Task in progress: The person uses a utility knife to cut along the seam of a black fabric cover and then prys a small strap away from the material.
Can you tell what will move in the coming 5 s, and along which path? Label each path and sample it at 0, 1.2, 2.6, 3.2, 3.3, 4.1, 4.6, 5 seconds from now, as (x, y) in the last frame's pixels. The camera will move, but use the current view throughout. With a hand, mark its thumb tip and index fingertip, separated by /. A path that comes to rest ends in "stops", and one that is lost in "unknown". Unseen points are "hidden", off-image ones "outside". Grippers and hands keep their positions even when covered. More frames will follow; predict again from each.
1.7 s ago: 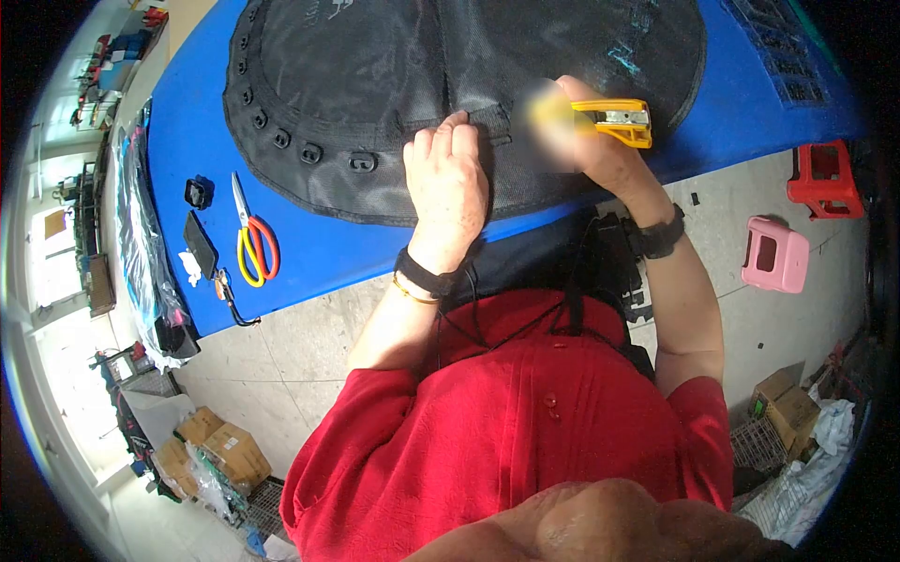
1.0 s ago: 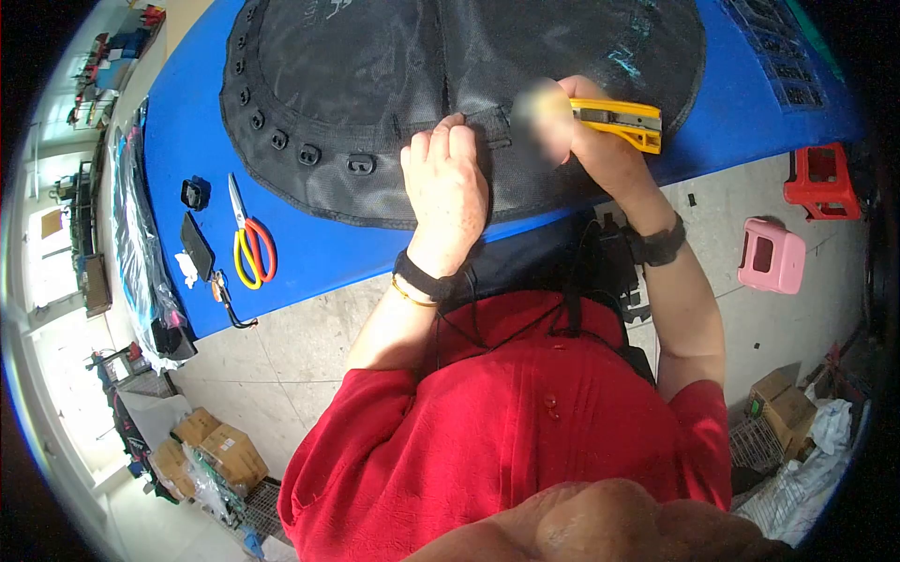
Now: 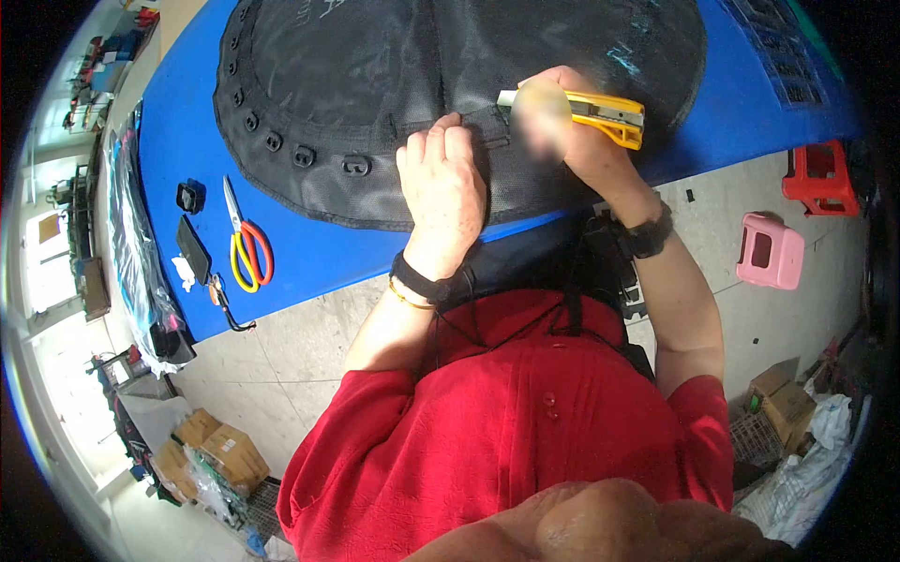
yellow utility knife: (582, 111) (592, 122) (582, 113) (586, 111) (580, 112) (584, 119) (588, 124) (596, 127)
left hand: (460, 144)/(467, 135) (459, 145)/(467, 134) (464, 133)/(453, 132) (462, 134)/(451, 133) (462, 135)/(452, 134) (463, 133)/(452, 135) (462, 134)/(452, 135) (468, 132)/(451, 123)
right hand: (524, 101)/(522, 93) (537, 129)/(534, 121) (521, 102)/(521, 91) (527, 101)/(525, 92) (524, 100)/(522, 92) (524, 111)/(525, 105) (529, 123)/(530, 116) (537, 135)/(535, 129)

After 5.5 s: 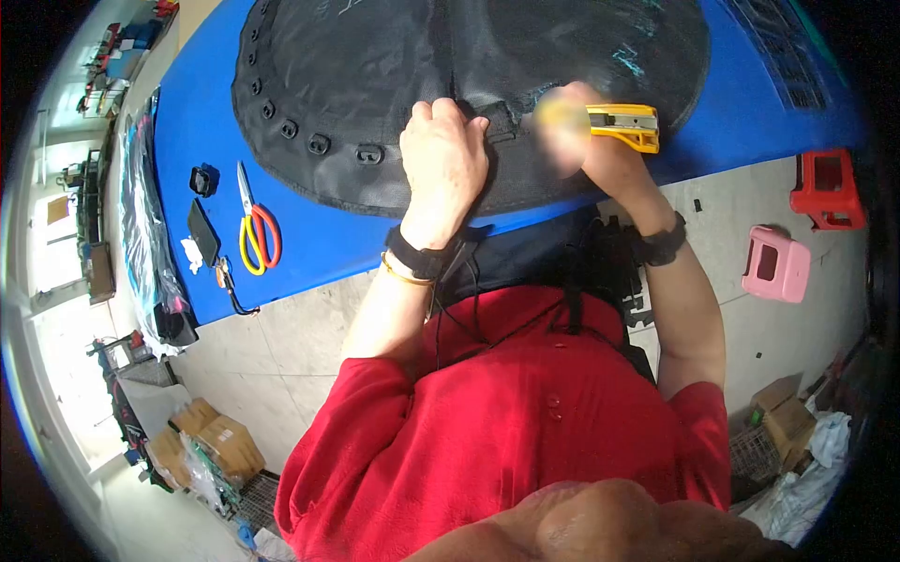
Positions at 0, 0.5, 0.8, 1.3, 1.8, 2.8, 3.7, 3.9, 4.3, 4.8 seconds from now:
yellow utility knife: (600, 121) (587, 108) (584, 116) (587, 121) (594, 127) (603, 124) (583, 116) (584, 117) (587, 122) (597, 134)
left hand: (479, 121)/(456, 123) (475, 118)/(453, 120) (475, 118)/(453, 121) (475, 118)/(453, 119) (475, 117)/(458, 113) (501, 113)/(456, 111) (490, 118)/(459, 119) stops
right hand: (546, 119)/(543, 111) (530, 96)/(527, 85) (527, 105)/(526, 93) (534, 116)/(531, 106) (540, 126)/(540, 117) (550, 112)/(554, 106) (527, 105)/(528, 92) (527, 107)/(529, 97) (532, 112)/(534, 105) (541, 130)/(541, 122)

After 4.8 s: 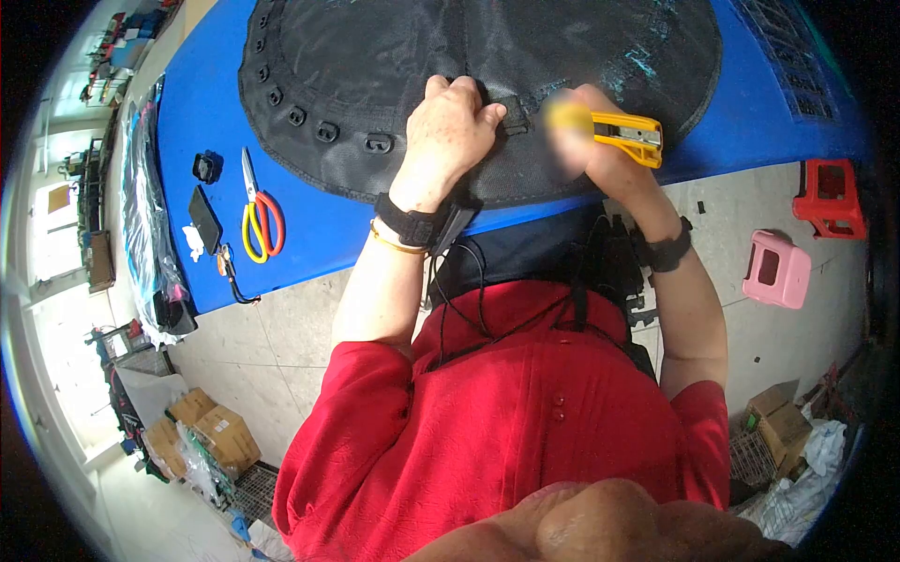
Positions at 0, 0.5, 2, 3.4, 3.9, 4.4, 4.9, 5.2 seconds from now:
yellow utility knife: (609, 129) (611, 131) (607, 128) (592, 112) (603, 124) (613, 131) (614, 129) (600, 124)
right hand: (553, 123)/(554, 115) (555, 126)/(554, 123) (552, 122)/(553, 115) (539, 100)/(540, 89) (549, 115)/(553, 111) (558, 125)/(559, 121) (556, 119)/(554, 110) (542, 113)/(544, 103)

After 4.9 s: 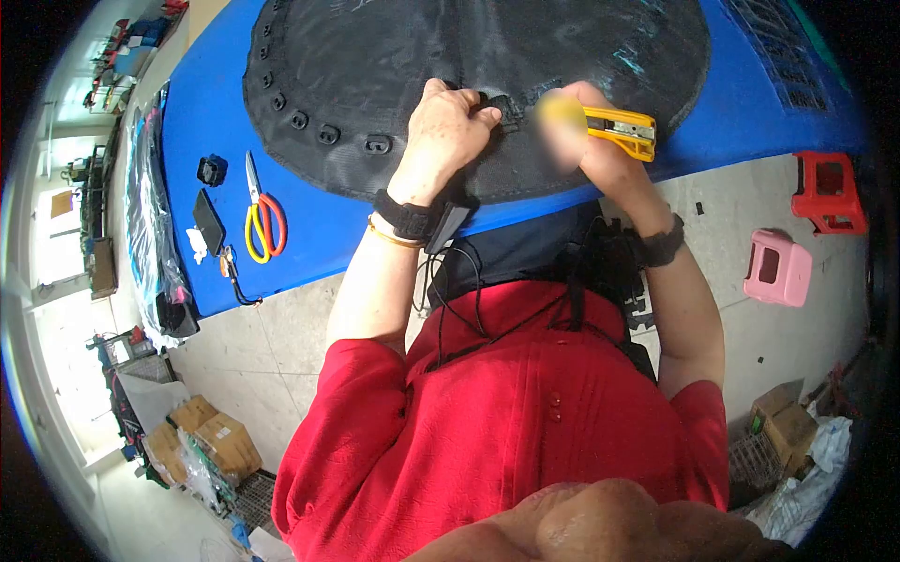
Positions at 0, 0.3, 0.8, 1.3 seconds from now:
yellow utility knife: (602, 124) (588, 119) (600, 124) (625, 122)
left hand: (496, 113)/(473, 100) (496, 114)/(474, 101) (495, 113)/(468, 102) (476, 118)/(460, 105)
right hand: (545, 116)/(544, 107) (532, 110)/(534, 101) (546, 123)/(546, 117) (573, 116)/(575, 109)

